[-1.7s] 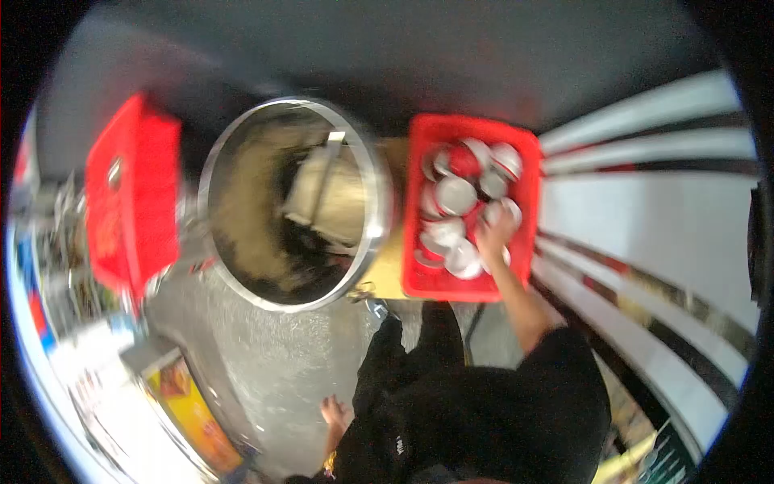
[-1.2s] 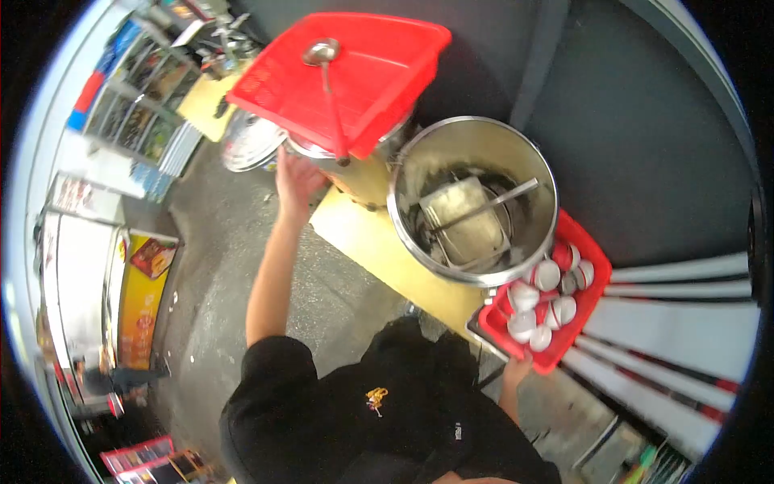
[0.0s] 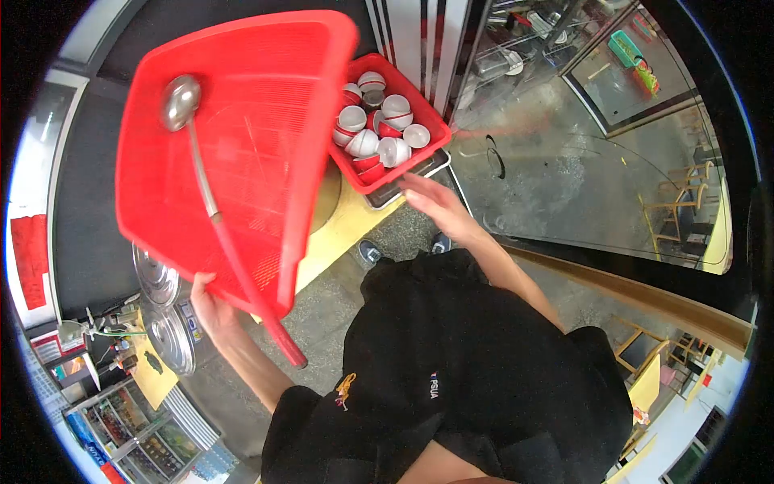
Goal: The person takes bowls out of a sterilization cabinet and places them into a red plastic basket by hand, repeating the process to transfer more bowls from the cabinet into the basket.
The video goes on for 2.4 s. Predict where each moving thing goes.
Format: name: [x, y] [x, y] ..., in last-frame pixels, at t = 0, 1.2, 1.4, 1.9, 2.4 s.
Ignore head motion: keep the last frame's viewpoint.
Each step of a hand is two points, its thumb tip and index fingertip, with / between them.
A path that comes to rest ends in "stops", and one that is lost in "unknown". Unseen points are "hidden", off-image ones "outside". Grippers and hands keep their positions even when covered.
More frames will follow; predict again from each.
red plastic basket with ladle: [236, 163] [362, 108] [362, 105] [364, 104] [430, 121]
left hand: [210, 276]/[207, 252] [340, 166]/[333, 156] [348, 178]/[347, 172] [357, 188]/[357, 183] [404, 187]/[393, 165]
right hand: [410, 195]/[405, 176] [412, 155]/[408, 153] [407, 148]/[405, 145] [408, 146]/[410, 153] [474, 266]/[470, 269]

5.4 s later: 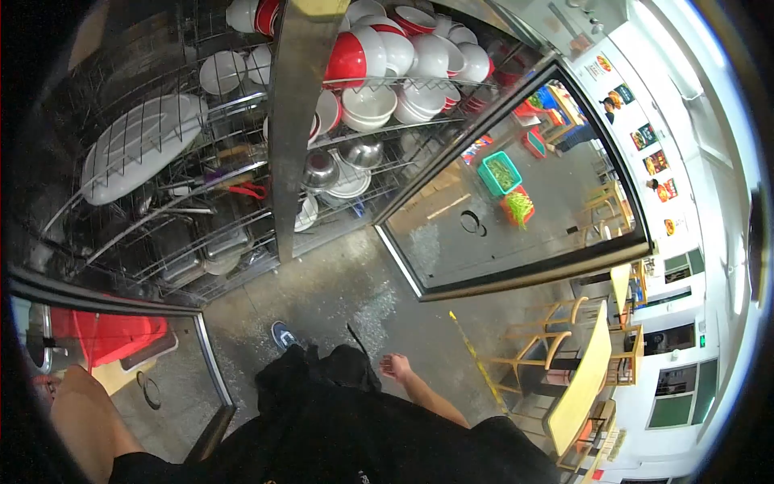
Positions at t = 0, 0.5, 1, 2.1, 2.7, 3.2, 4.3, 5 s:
stack of white and red bowls: [252, 15] hidden hidden hidden hidden hidden [226, 63] [244, 45]

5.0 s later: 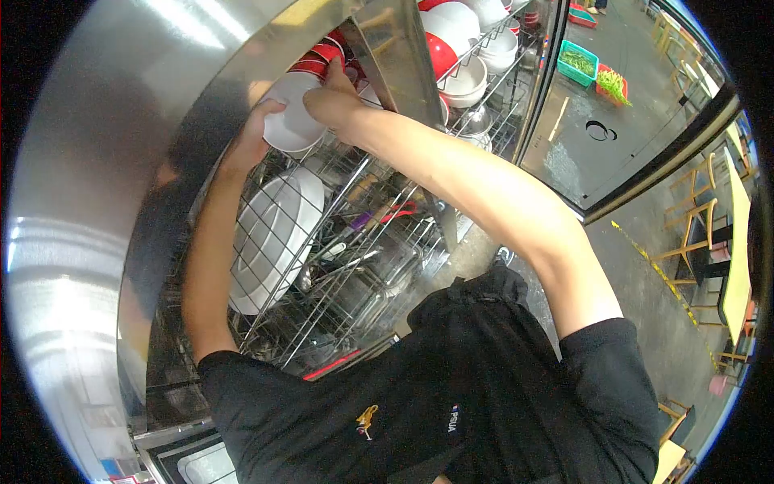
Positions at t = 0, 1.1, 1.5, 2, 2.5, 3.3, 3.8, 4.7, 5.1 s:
stack of white and red bowls: [301, 103] [258, 194] [301, 244] [463, 243] [529, 204] [589, 180] [579, 183] [564, 188] [573, 175]
stack of red bowls: hidden [328, 92] [328, 92] [328, 92] [329, 91] [329, 90] [325, 58] [338, 61] [327, 62]
left hand: [282, 102]/[291, 102] [243, 222]/[226, 199] [389, 332]/[214, 231] [500, 304]/[404, 211] [510, 215]/[455, 158] [324, 77]/[303, 90] [317, 42]/[292, 35] [345, 45]/[318, 45] [328, 47]/[307, 44]
right hand: [310, 100]/[337, 62] [261, 172]/[255, 181] [324, 220]/[297, 171] [477, 228]/[454, 203] [536, 178]/[503, 176] [595, 153]/[570, 152] unknown

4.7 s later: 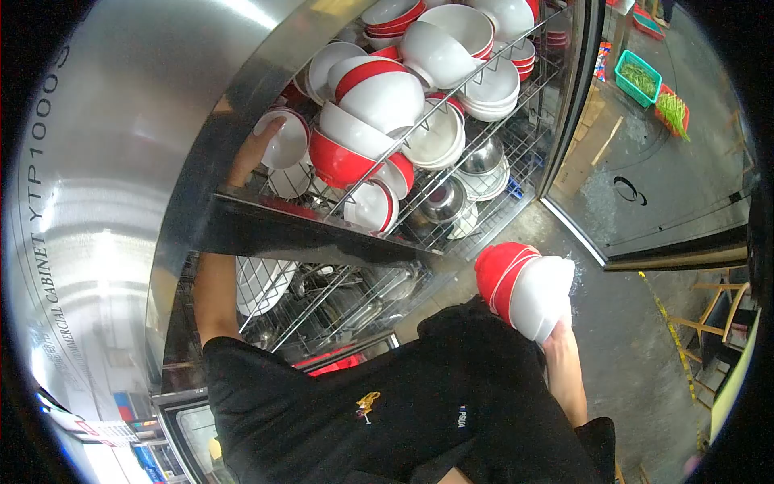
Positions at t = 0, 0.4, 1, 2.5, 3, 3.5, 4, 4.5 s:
stack of white and red bowls: [524, 288] [528, 288] [528, 283] [472, 332] [420, 469] outside outside outside
stack of red bowls: [283, 138] [278, 135] [282, 142] [322, 416] outside outside outside outside
left hand: [287, 121]/[270, 114] [276, 119]/[262, 111] [276, 129]/[247, 122] [313, 422]/[313, 407] outside outside outside outside
right hand: [545, 283]/[529, 267] [558, 267]/[531, 253] [549, 275]/[531, 262] [476, 311]/[463, 322] [411, 465]/[412, 464] outside outside outside

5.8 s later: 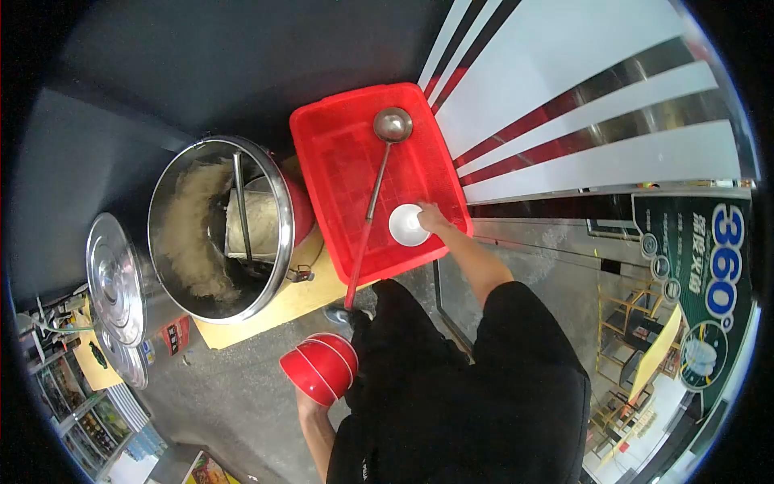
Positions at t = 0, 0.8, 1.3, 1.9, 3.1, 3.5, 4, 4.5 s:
stack of red bowls: [321, 368] [313, 359] [326, 354] [349, 314] [401, 185] [396, 181] [395, 190] [399, 206]
left hand: [305, 361]/[307, 349] [303, 353]/[306, 341] [326, 349]/[323, 338] [336, 307]/[330, 294] [327, 296]/[325, 298] [315, 329]/[319, 334] [307, 373]/[314, 381] [297, 365]/[297, 363]
right hand: [419, 214]/[414, 201] [412, 227]/[420, 199] [374, 264]/[387, 237] [368, 315]/[357, 285] [408, 177]/[398, 163] [400, 174]/[404, 159] [384, 190]/[399, 165] [431, 358]/[435, 355]

